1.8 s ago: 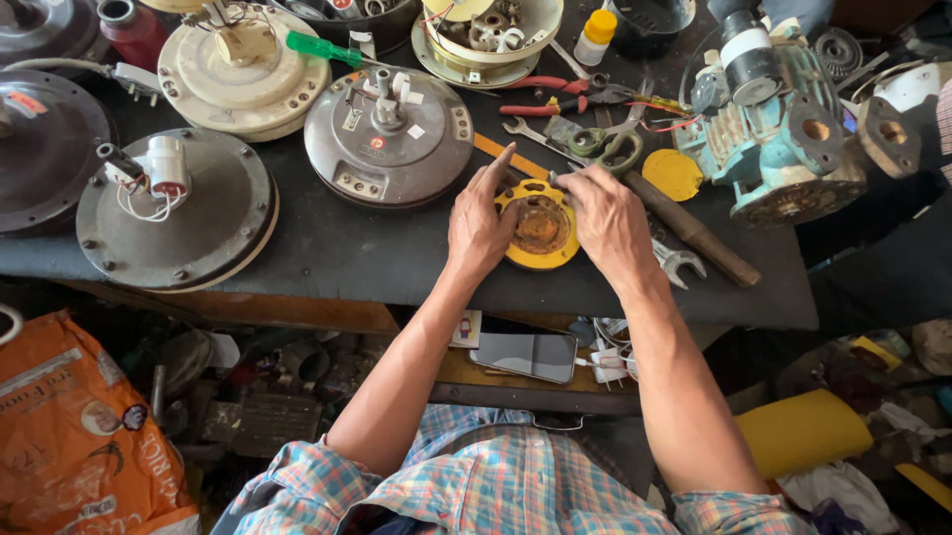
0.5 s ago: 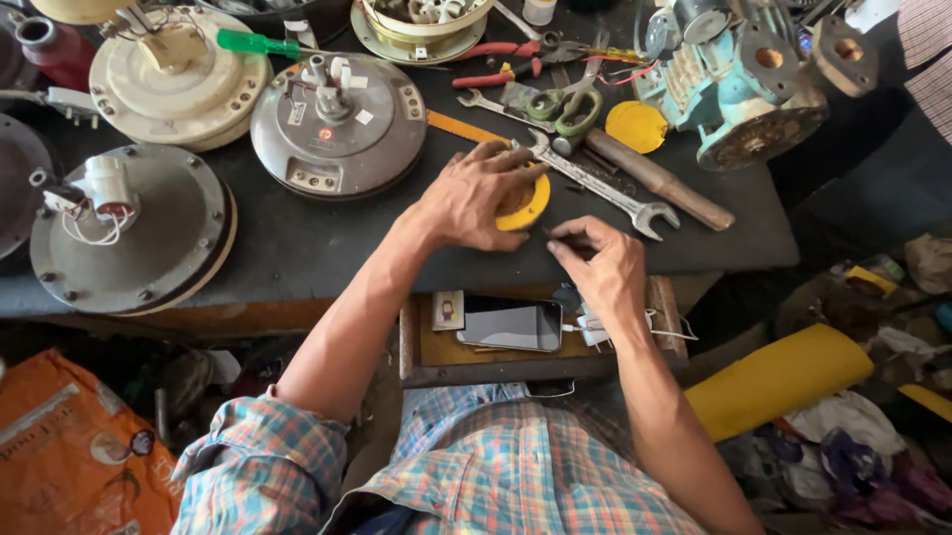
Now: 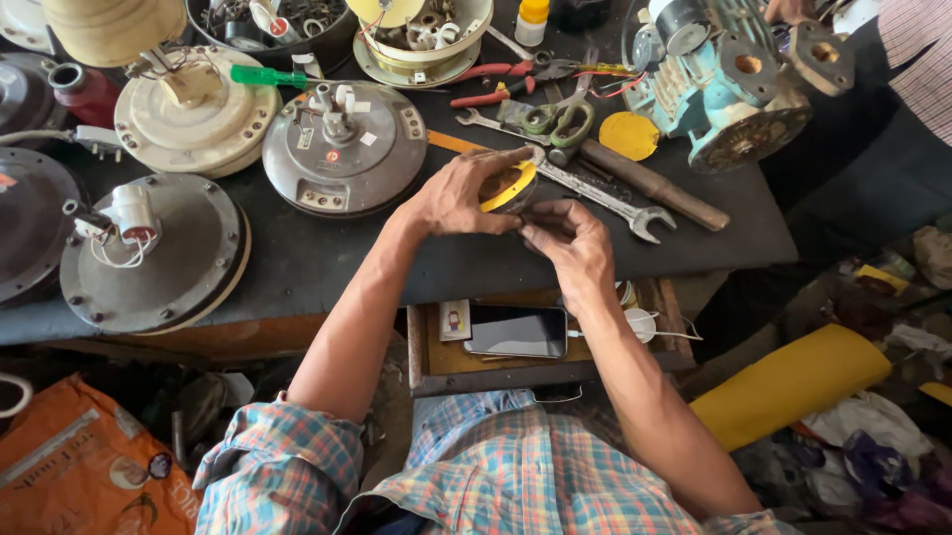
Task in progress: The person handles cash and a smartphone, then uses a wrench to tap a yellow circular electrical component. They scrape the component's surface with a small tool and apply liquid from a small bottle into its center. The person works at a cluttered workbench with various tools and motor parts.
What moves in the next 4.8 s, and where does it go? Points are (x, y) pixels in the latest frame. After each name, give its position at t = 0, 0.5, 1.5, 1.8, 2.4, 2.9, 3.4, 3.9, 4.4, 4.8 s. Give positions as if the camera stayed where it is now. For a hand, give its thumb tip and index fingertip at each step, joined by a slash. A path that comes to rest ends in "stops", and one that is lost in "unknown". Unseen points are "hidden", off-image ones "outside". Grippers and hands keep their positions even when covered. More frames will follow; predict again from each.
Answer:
yellow circular component with rusty center: (507, 189) (508, 186) (506, 203) (508, 208) (489, 205) stops
left hand: (511, 229)/(529, 147) (510, 225)/(525, 141) (512, 244)/(533, 152) (506, 254)/(536, 163) (513, 253)/(522, 172) (514, 249)/(528, 191) (515, 248)/(528, 190) (510, 251)/(535, 202) (515, 248)/(537, 190) (516, 249)/(531, 184)
right hand: (526, 230)/(535, 212) (521, 220)/(530, 203) (530, 234)/(527, 207) (531, 243)/(531, 221) (527, 242)/(529, 216) (524, 242)/(528, 217) (524, 241)/(528, 221) (529, 251)/(533, 226) (535, 248)/(541, 224) (534, 242)/(537, 222)

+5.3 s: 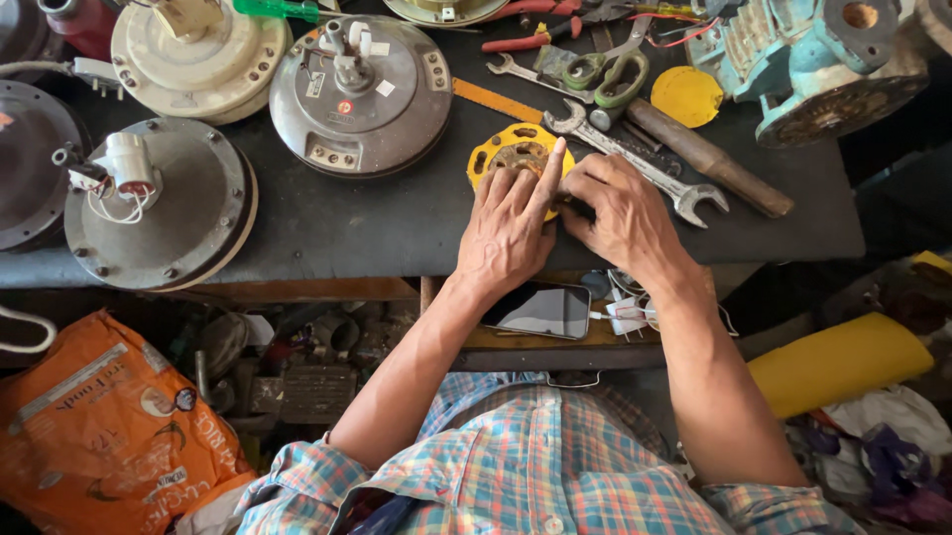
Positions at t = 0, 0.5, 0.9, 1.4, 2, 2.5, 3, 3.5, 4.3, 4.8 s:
left hand: (544, 231)/(557, 143) (543, 231)/(558, 141) (546, 222)/(565, 146) (546, 221)/(561, 151) (547, 220)/(546, 146) (541, 226)/(529, 153) (536, 226)/(510, 156) (539, 232)/(526, 159) (538, 237)/(538, 163) (537, 237)/(541, 164)
right hand: (567, 211)/(565, 190) (575, 196)/(577, 180) (643, 166)/(638, 151) (614, 169)/(616, 157) (581, 158)/(579, 143) (574, 167)/(565, 157) (563, 169)/(556, 151) (578, 157)/(561, 144) (570, 160)/(562, 154) (572, 156)/(568, 153)

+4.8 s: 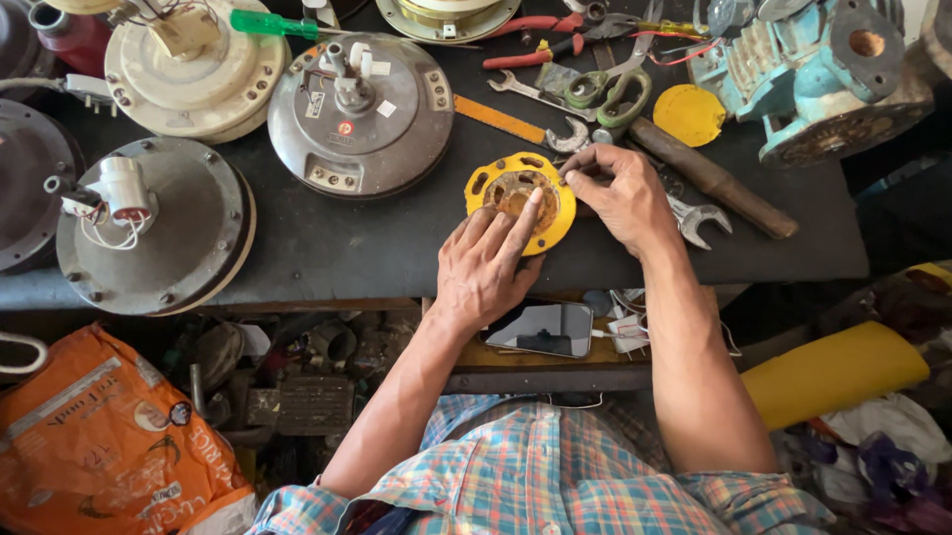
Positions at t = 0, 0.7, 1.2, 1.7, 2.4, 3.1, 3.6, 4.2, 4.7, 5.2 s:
yellow circular component with rusty center: (521, 201) (518, 200) (520, 201) (514, 205) (502, 204) (495, 199) (496, 201) (501, 194) (502, 198) (493, 220)
left hand: (534, 259)/(538, 189) (533, 259)/(541, 191) (539, 261)/(548, 189) (523, 256)/(539, 194) (496, 254)/(397, 209) (480, 230)/(421, 202) (482, 238)/(465, 205) (490, 235)/(461, 199) (492, 237)/(462, 195) (474, 233)/(471, 190)
right hand: (568, 177)/(564, 173) (564, 187)/(555, 178) (562, 186)/(554, 177) (556, 194)/(548, 183) (544, 196)/(538, 189) (537, 195)/(532, 181) (544, 209)/(550, 164) (556, 203)/(558, 164) (553, 207)/(555, 188) (550, 233)/(542, 210)

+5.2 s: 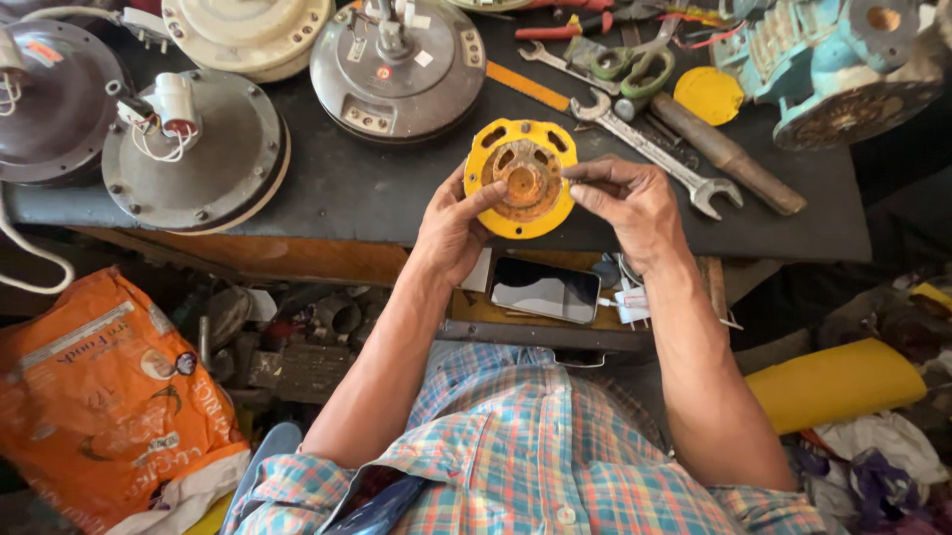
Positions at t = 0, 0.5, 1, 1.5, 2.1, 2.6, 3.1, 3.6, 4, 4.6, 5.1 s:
yellow circular component with rusty center: (521, 178) (535, 187) (550, 192) (547, 196) (548, 198) (549, 198) (551, 199) (553, 194) (552, 197) (553, 210) (562, 292)
left hand: (502, 187)/(502, 149) (511, 195)/(524, 143) (527, 207)/(531, 140) (529, 204)/(532, 138) (530, 202)/(533, 140) (532, 205)/(534, 141) (533, 204)/(538, 144) (534, 202)/(537, 139) (534, 205)/(537, 140) (540, 211)/(547, 149) (538, 260)/(566, 239)
right hand: (574, 196)/(569, 173) (587, 194)/(600, 167) (570, 151)/(572, 132) (551, 152)/(549, 138) (550, 154)/(554, 130) (553, 157)/(562, 125) (553, 159)/(561, 128) (556, 150)/(558, 135) (553, 154)/(563, 126) (561, 165)/(574, 149) (575, 251)/(582, 222)

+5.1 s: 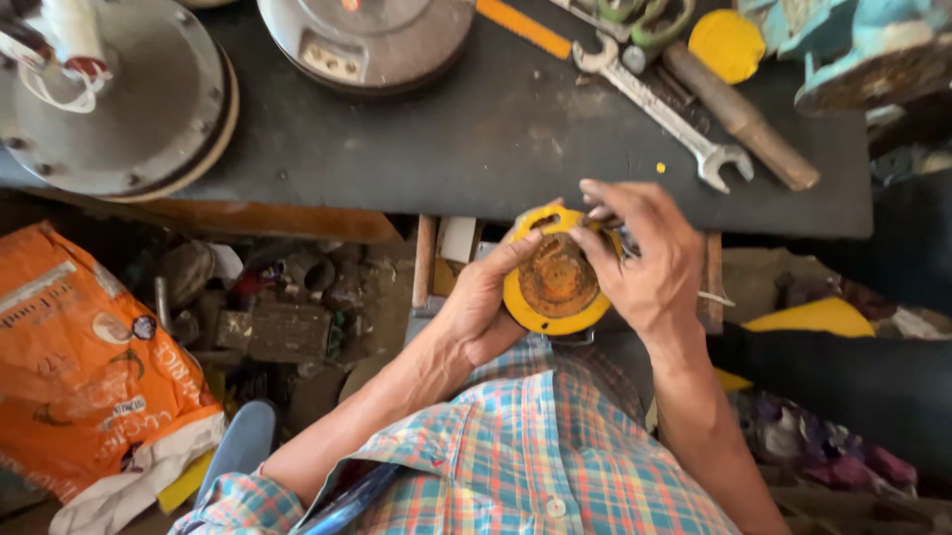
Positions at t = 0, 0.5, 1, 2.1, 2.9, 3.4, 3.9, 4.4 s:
yellow circular component with rusty center: (558, 272) (555, 306) (562, 303) (574, 243) (573, 246) (574, 250) (575, 251) (578, 258)
left hand: (532, 236)/(563, 211) (532, 268)/(563, 246) (553, 278)/(571, 244) (571, 219)/(572, 172) (576, 225)/(574, 175) (575, 230)/(574, 179) stops
right hand: (576, 228)/(587, 195) (574, 267)/(580, 246) (587, 266)/(608, 259) (605, 212)/(625, 209) (605, 215)/(630, 208) (605, 217)/(632, 214) (607, 218)/(631, 213) (615, 221)/(625, 204)

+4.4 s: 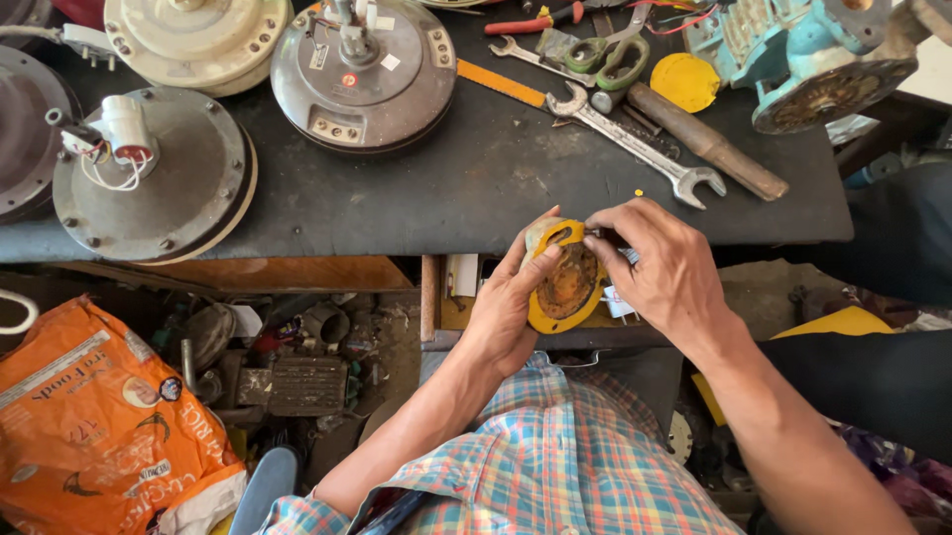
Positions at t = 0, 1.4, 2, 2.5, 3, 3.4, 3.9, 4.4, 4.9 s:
yellow circular component with rusty center: (565, 276) (582, 329) (596, 339) (603, 361) (601, 367) (602, 375) (599, 377) (592, 375) (590, 374)
left hand: (551, 249)/(558, 210) (565, 302)/(583, 270) (579, 313)/(597, 275) (583, 326)/(607, 289) (581, 332)/(609, 295) (581, 339)/(611, 299) (580, 340)/(608, 303) stops
right hand: (594, 239)/(600, 223) (609, 292)/(612, 280) (647, 283)/(641, 265) (626, 310)/(612, 299) (636, 322)/(623, 306) (626, 336)/(614, 325) (642, 347)/(615, 322) (624, 344)/(609, 319) (623, 340)/(608, 320)

